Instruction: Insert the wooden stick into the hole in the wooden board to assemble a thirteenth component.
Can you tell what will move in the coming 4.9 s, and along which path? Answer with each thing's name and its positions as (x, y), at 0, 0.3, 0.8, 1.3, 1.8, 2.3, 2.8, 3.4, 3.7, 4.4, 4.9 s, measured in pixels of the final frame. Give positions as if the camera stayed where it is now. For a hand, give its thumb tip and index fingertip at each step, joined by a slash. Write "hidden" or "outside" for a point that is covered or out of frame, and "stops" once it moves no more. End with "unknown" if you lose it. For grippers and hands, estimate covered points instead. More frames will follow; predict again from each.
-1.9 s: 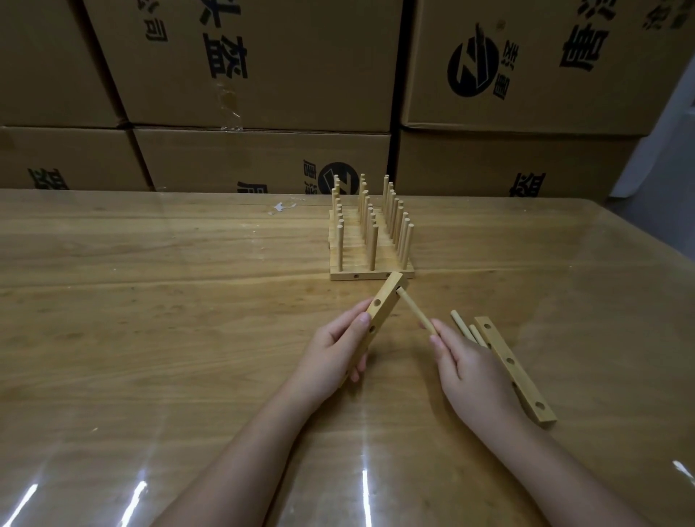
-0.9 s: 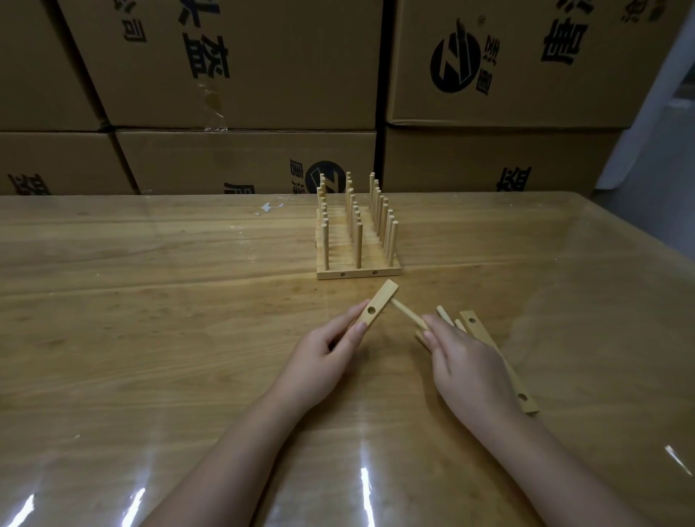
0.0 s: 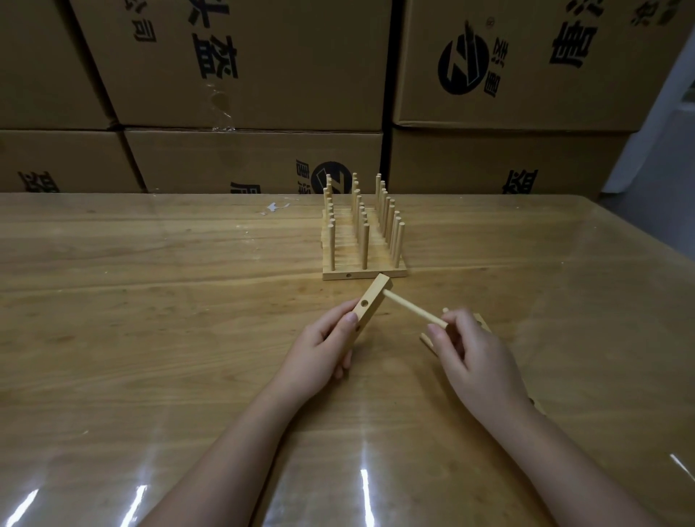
wooden board with holes: (359, 316) (359, 318) (352, 318) (337, 316) (359, 330) (365, 342) (374, 341) (379, 334) (386, 331) (389, 331) (310, 306)
wooden stick: (416, 309) (414, 310) (410, 332) (398, 362) (412, 321) (440, 329) (438, 335) (438, 333) (432, 331) (425, 322) (332, 247)
left hand: (352, 313)/(370, 298) (354, 316)/(371, 299) (344, 307)/(360, 298) (331, 300)/(351, 317) (359, 310)/(377, 330) (364, 326)/(372, 357) (372, 331)/(381, 362) (380, 335)/(376, 366) (386, 340)/(395, 306) (389, 342)/(400, 311) (305, 294)/(321, 298)
right hand: (430, 330)/(435, 331) (435, 326)/(437, 336) (459, 315)/(444, 301) (386, 371)/(386, 339) (417, 339)/(413, 329) (418, 334)/(423, 324) (418, 339)/(421, 328) (420, 336)/(424, 327) (423, 332)/(426, 330) (432, 319)/(423, 347) (428, 333)/(428, 320)

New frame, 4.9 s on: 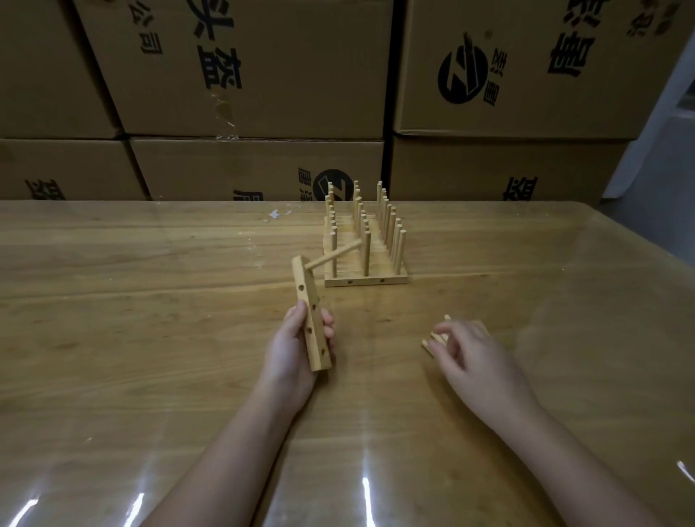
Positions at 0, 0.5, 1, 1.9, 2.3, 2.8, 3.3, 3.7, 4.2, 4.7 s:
wooden board with holes: (312, 313) (315, 313) (324, 322) (357, 336) (366, 345) (360, 337) (364, 339) (354, 328) (351, 326) (344, 323)
wooden stick: (333, 254) (308, 252) (357, 263) (397, 274) (411, 288) (397, 276) (393, 276) (348, 258) (350, 258) (339, 257)
wooden stick: (428, 348) (430, 338) (404, 330) (396, 337) (401, 341) (407, 326) (406, 325) (373, 295) (372, 294) (363, 289)
wooden stick: hidden hidden hidden hidden hidden (446, 356) (446, 356) (446, 356) (435, 346) (403, 370)
left hand: (307, 301)/(323, 305) (308, 300)/(323, 295) (323, 304)/(350, 313) (357, 334)/(361, 329) (366, 345)/(368, 339) (364, 331)/(370, 329) (365, 334)/(373, 329) (348, 319)/(361, 314) (344, 316)/(356, 315) (340, 315)/(351, 312)
right hand: (429, 340)/(429, 326) (426, 350)/(425, 337) (418, 343)/(420, 328) (415, 343)/(401, 328) (420, 340)/(407, 329) (425, 336)/(433, 295) (449, 321)/(440, 299) (435, 348)/(435, 330) (429, 346)/(435, 328) (400, 369)/(393, 357)

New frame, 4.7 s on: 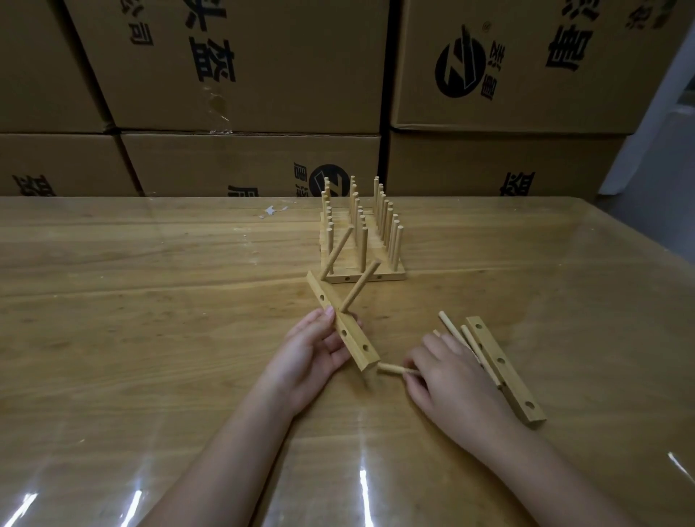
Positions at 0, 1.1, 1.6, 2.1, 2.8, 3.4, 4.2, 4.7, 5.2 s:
wooden board with holes: (342, 321) (347, 319) (346, 318) (348, 318) (359, 329) (347, 321) stops
wooden stick: (337, 253) (339, 248) (345, 248) (352, 251) (381, 268) (352, 253) (357, 257) (359, 258) (363, 261)
wooden stick: (361, 286) (371, 289) (375, 290) (381, 294) (400, 316) (380, 293) (384, 298) (385, 301) (388, 304)
wooden stick: (404, 371) (409, 336) (394, 343) (398, 354) (401, 366) (417, 335) (412, 340) stops
left hand: (337, 313)/(349, 309) (341, 315)/(355, 307) (344, 313)/(358, 304) (347, 315)/(358, 306) (359, 330)/(362, 318) (348, 317)/(355, 307) (350, 321)/(355, 312) stops
right hand: (398, 366)/(392, 355) (423, 331)/(411, 325) (404, 348)/(379, 339) (409, 357)/(386, 336) (401, 375)/(391, 356) (443, 321)/(436, 307) (442, 323)/(432, 314) (441, 325)/(432, 319) (441, 325)/(432, 323)

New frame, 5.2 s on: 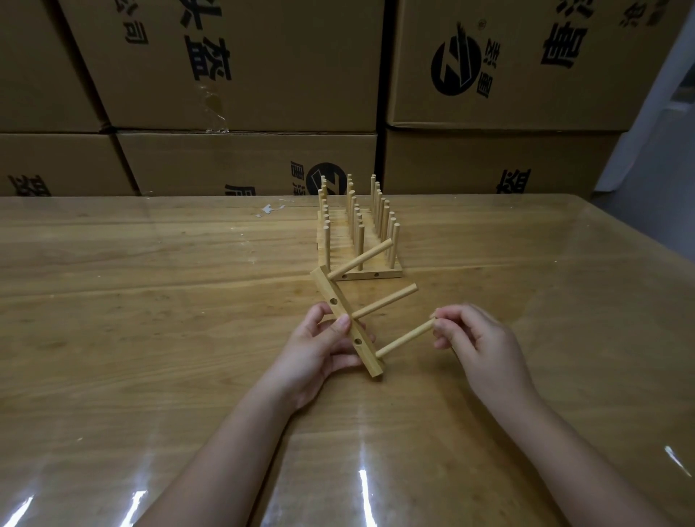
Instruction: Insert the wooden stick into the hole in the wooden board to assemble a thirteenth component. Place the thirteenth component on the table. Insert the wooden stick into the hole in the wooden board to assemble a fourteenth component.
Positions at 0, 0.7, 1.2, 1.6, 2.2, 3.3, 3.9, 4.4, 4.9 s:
wooden board with holes: (349, 322) (344, 319) (356, 319) (366, 346) (363, 306) (365, 278) stops
wooden board with holes: (502, 362) (502, 362) (502, 362) (502, 362) (502, 362) (502, 362) (502, 362) (482, 321) (479, 288)
wooden stick: (359, 259) (343, 253) (318, 268) (322, 313) (323, 281) (328, 250) stops
wooden stick: (384, 301) (374, 289) (367, 277) (367, 315) (363, 279) (363, 252) (366, 246) stops
wooden stick: (406, 338) (405, 324) (410, 289) (410, 316) (396, 276) (394, 251) (396, 245) stops
left hand: (349, 319)/(351, 313) (345, 315)/(352, 308) (348, 320)/(352, 311) (319, 346)/(319, 328) (321, 309)/(317, 293) (344, 276)/(315, 269) (339, 274)/(316, 262) (346, 320)/(345, 313) (382, 346)/(385, 358)
right hand: (437, 321)/(429, 319) (455, 312)/(432, 301) (404, 339)/(401, 325) (411, 344)/(413, 325) (408, 338)/(415, 308) (404, 343)/(408, 317) (422, 334)/(421, 316) (486, 333)/(491, 321) (481, 301)/(483, 265)

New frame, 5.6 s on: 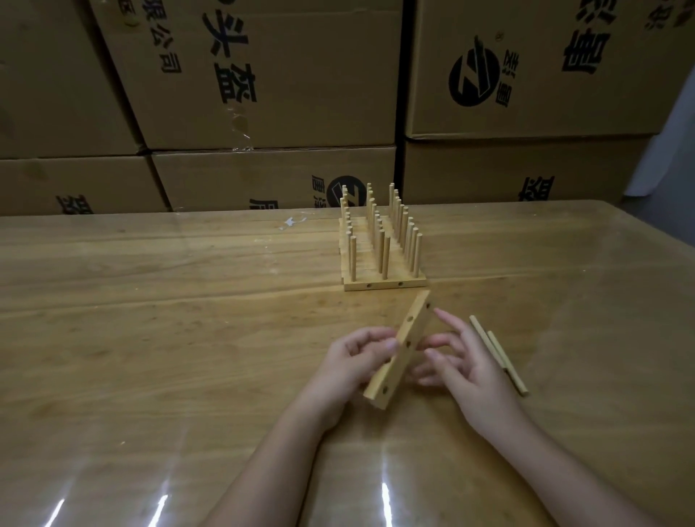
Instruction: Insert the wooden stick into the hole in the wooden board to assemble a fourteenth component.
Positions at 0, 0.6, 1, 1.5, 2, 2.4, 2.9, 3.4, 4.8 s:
wooden board with holes: (400, 348) (327, 308) (340, 310) (367, 323) (379, 332) (384, 329) (389, 322) (390, 324) (390, 338)
wooden stick: (488, 368) (488, 368) (467, 354) (439, 321) (441, 305) (442, 304) (444, 309) (445, 314) (448, 326)
left hand: (399, 346)/(405, 338) (326, 312)/(343, 298) (336, 314)/(353, 303) (359, 321)/(376, 303) (372, 334)/(391, 314) (384, 329)/(388, 309) (380, 329)/(392, 309) (379, 333)/(388, 310) (392, 350)/(391, 317)
right hand: (425, 354)/(429, 310) (518, 309)/(502, 310) (448, 350)/(453, 324) (462, 327)/(453, 315) (455, 327)/(456, 319) (460, 326)/(450, 308) (465, 328)/(459, 314) (463, 332)/(457, 321) (463, 337)/(456, 329)

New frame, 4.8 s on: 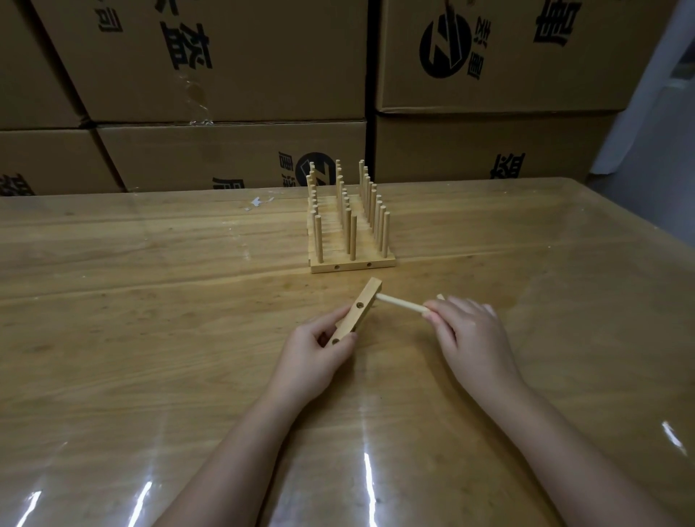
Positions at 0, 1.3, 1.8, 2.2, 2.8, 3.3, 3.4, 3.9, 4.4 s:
wooden board with holes: (352, 319) (373, 324) (379, 328) (379, 329) (379, 324) (382, 318) (386, 320) (386, 323) (372, 337)
wooden stick: (407, 305) (403, 317) (405, 327) (407, 330) (408, 325) (389, 336) (391, 339) (395, 343) (384, 347)
left hand: (356, 331)/(356, 298) (372, 332)/(374, 308) (378, 335)/(370, 314) (379, 336)/(370, 318) (377, 335)/(372, 307) (384, 315)/(386, 338) (386, 316)/(381, 334) (392, 321)/(372, 333) (369, 317)/(366, 359)
right hand: (428, 315)/(421, 307) (420, 325)/(402, 297) (424, 339)/(407, 307) (412, 326)/(403, 317) (409, 324)/(414, 337) (389, 337)/(383, 358) (391, 340)/(386, 364) (393, 337)/(391, 362) (382, 351)/(379, 364)

